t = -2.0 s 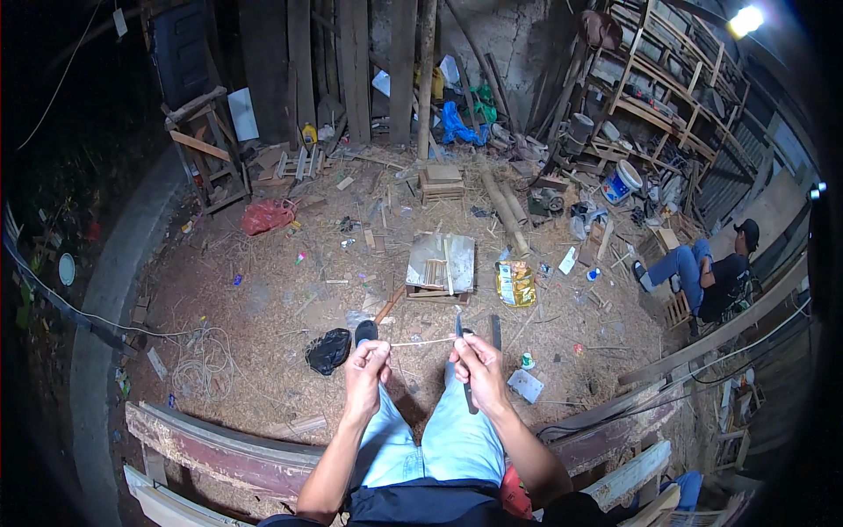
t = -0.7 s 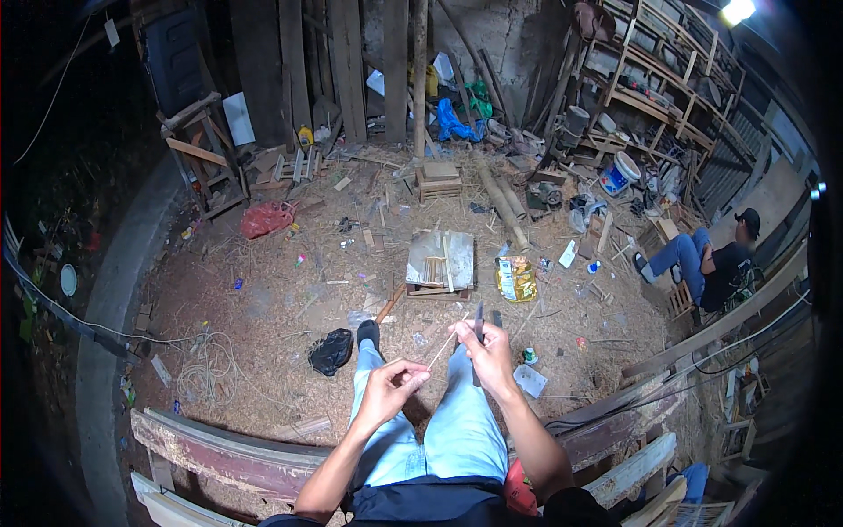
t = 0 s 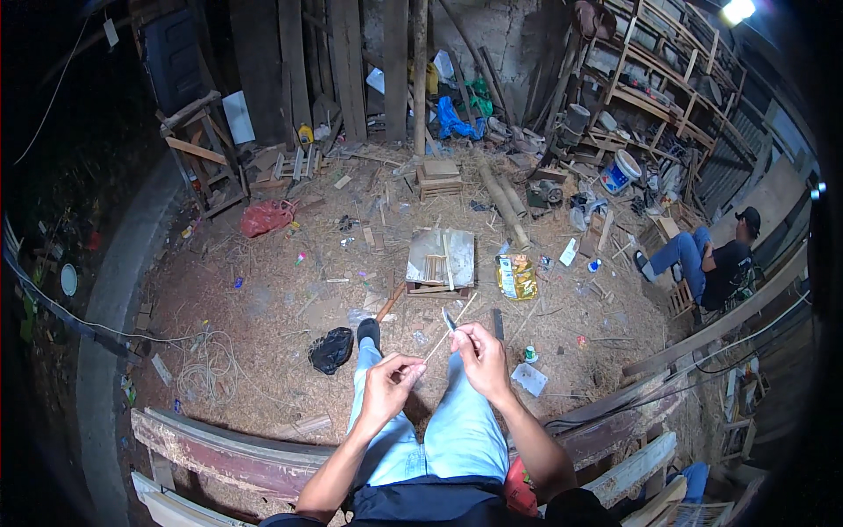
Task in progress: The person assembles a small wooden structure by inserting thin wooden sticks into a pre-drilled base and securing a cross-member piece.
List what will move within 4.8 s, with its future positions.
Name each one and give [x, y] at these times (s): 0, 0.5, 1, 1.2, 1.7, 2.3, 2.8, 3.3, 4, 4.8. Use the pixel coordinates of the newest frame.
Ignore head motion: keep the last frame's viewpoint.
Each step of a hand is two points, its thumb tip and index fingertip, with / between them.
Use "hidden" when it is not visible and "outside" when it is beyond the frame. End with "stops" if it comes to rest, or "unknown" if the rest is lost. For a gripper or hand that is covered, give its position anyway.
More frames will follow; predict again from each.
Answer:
thin wooden stick: [448, 331] [450, 322] [448, 320] [450, 318] [451, 322] [461, 319] [453, 321] [449, 317] [454, 319] [458, 322]
knife with dark handle: [458, 337] [433, 355] [437, 348] [438, 347] [443, 343] [437, 354] [445, 341] [442, 343] [433, 353] [446, 343]
right hand: [460, 334]/[456, 336] [445, 353]/[441, 350] [445, 350]/[446, 346] [444, 349]/[445, 347] [448, 347]/[447, 347] [443, 355]/[443, 352] [447, 349]/[447, 347] [449, 347]/[447, 345] [444, 352]/[444, 350] [447, 354]/[445, 351]

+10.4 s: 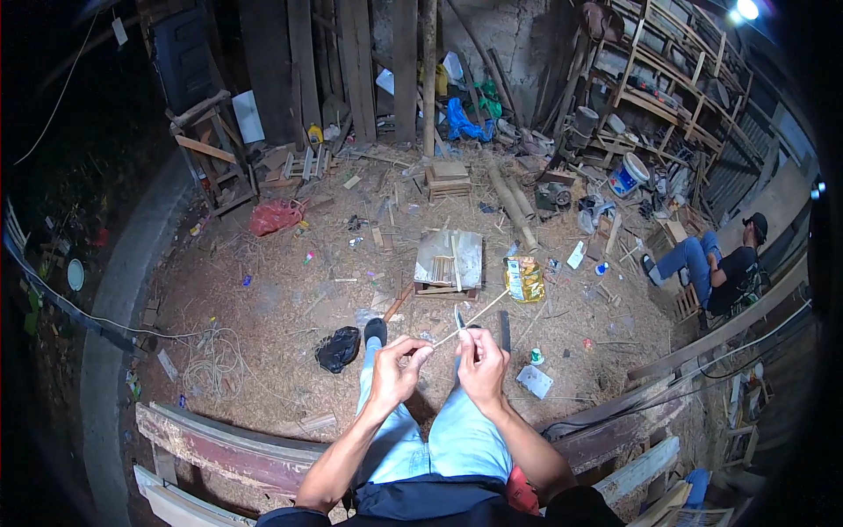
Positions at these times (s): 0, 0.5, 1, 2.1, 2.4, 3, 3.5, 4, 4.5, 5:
thin wooden stick: [469, 321] [473, 321] [458, 317] [480, 322] [430, 321] [412, 318] [423, 360] stops
knife with dark handle: [464, 333] [440, 346] [443, 336] [479, 352] [476, 361] [457, 354] [464, 346] [493, 323] [471, 335] [468, 341]
left hand: [428, 350]/[427, 344] [428, 346]/[427, 341] [421, 347]/[420, 344] [438, 330]/[438, 322] [405, 314]/[404, 305] [416, 327]/[415, 314] [428, 351]/[432, 320] [431, 361]/[437, 329] [431, 353]/[441, 323] [427, 351]/[438, 323]
right hand: [458, 341]/[458, 340] [449, 344]/[448, 343] [445, 340]/[447, 338] [469, 323]/[461, 332] [453, 343]/[448, 350] [448, 338]/[438, 344] [448, 348]/[443, 327] [476, 321]/[472, 296] [456, 333]/[453, 312] [455, 340]/[450, 317]

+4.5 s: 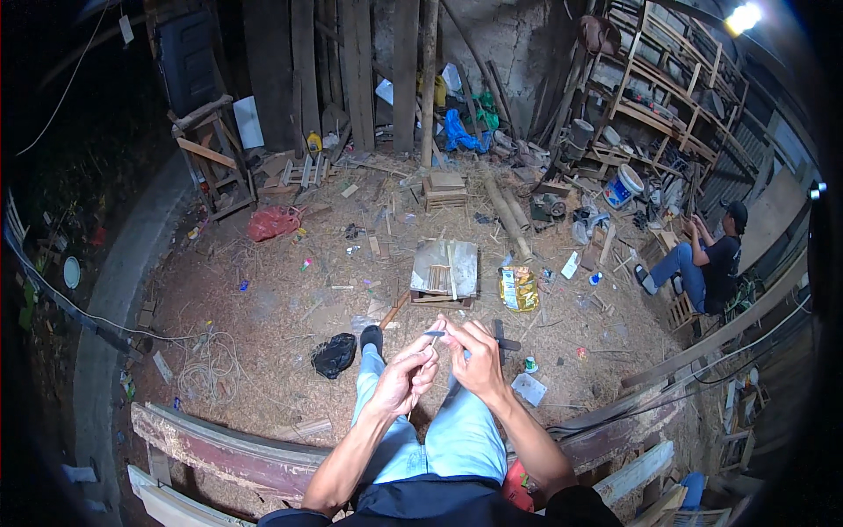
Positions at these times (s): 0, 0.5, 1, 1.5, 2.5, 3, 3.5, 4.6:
knife with dark handle: [468, 339] [464, 345] [478, 334] [479, 334] [463, 352] [468, 352] [487, 331] [450, 347]
left hand: [429, 356]/[438, 327] [425, 353]/[436, 328] [429, 359]/[440, 332] [432, 355]/[440, 330] [427, 364]/[437, 337] [428, 360]/[438, 333] [426, 359]/[437, 334] [429, 361]/[433, 363]
right hand: [453, 337]/[450, 316] [452, 343]/[447, 321] [461, 335]/[457, 315] [466, 331]/[461, 313] [451, 349]/[448, 332] [450, 351]/[450, 336] [466, 331]/[467, 314] [450, 351]/[446, 351]

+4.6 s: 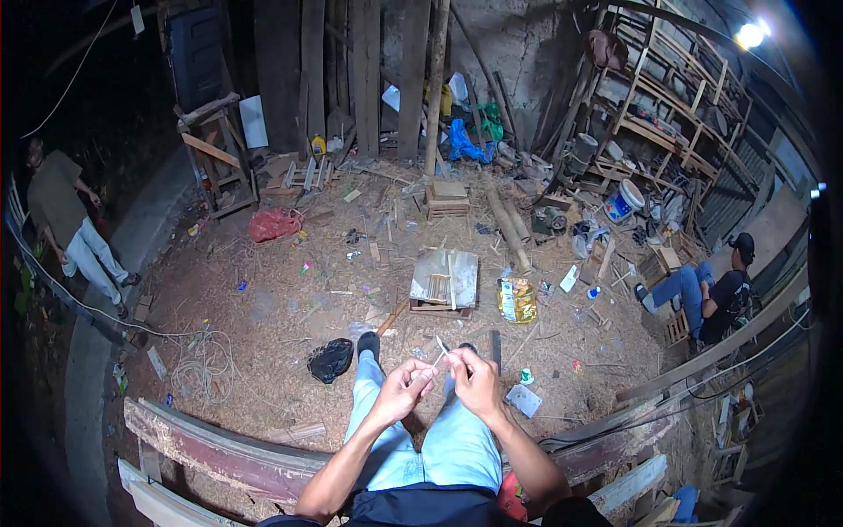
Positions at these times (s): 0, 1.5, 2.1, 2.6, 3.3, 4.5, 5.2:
thin wooden stick: [433, 365] [440, 353] [443, 356] [446, 356] [445, 353] [439, 352] [446, 352]
left hand: [430, 370]/[434, 372] [421, 373]/[418, 370] [422, 375]/[419, 373] [424, 374]/[422, 373] stops
right hand: [451, 361]/[447, 361] [464, 349]/[458, 349] [467, 348]/[460, 349] [462, 355]/[455, 355] [458, 353]/[454, 351] [460, 345]/[454, 346] [452, 356]/[447, 354]

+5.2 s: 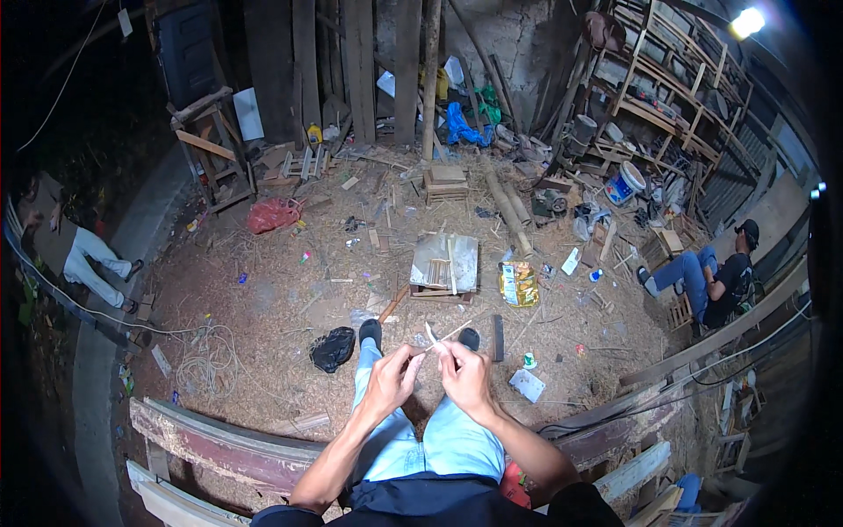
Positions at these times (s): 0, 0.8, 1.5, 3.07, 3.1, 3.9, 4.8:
thin wooden stick: [444, 339] [436, 332] [440, 362] [447, 359] [448, 357] stops
knife with dark handle: [440, 348] [435, 360] [469, 367] [480, 356] [486, 355] [487, 358] [466, 352]
left hand: [420, 359]/[418, 355] [414, 357]/[411, 355] [425, 377]/[425, 380] [432, 374]/[433, 380] [432, 374]/[433, 380] [431, 370]/[429, 371] [430, 368]/[429, 367]
right hand: [450, 343]/[444, 341] [430, 357]/[422, 350] [455, 355]/[446, 354] [461, 350]/[456, 351] [465, 346]/[461, 347] [471, 336]/[466, 337] [456, 346]/[451, 344]

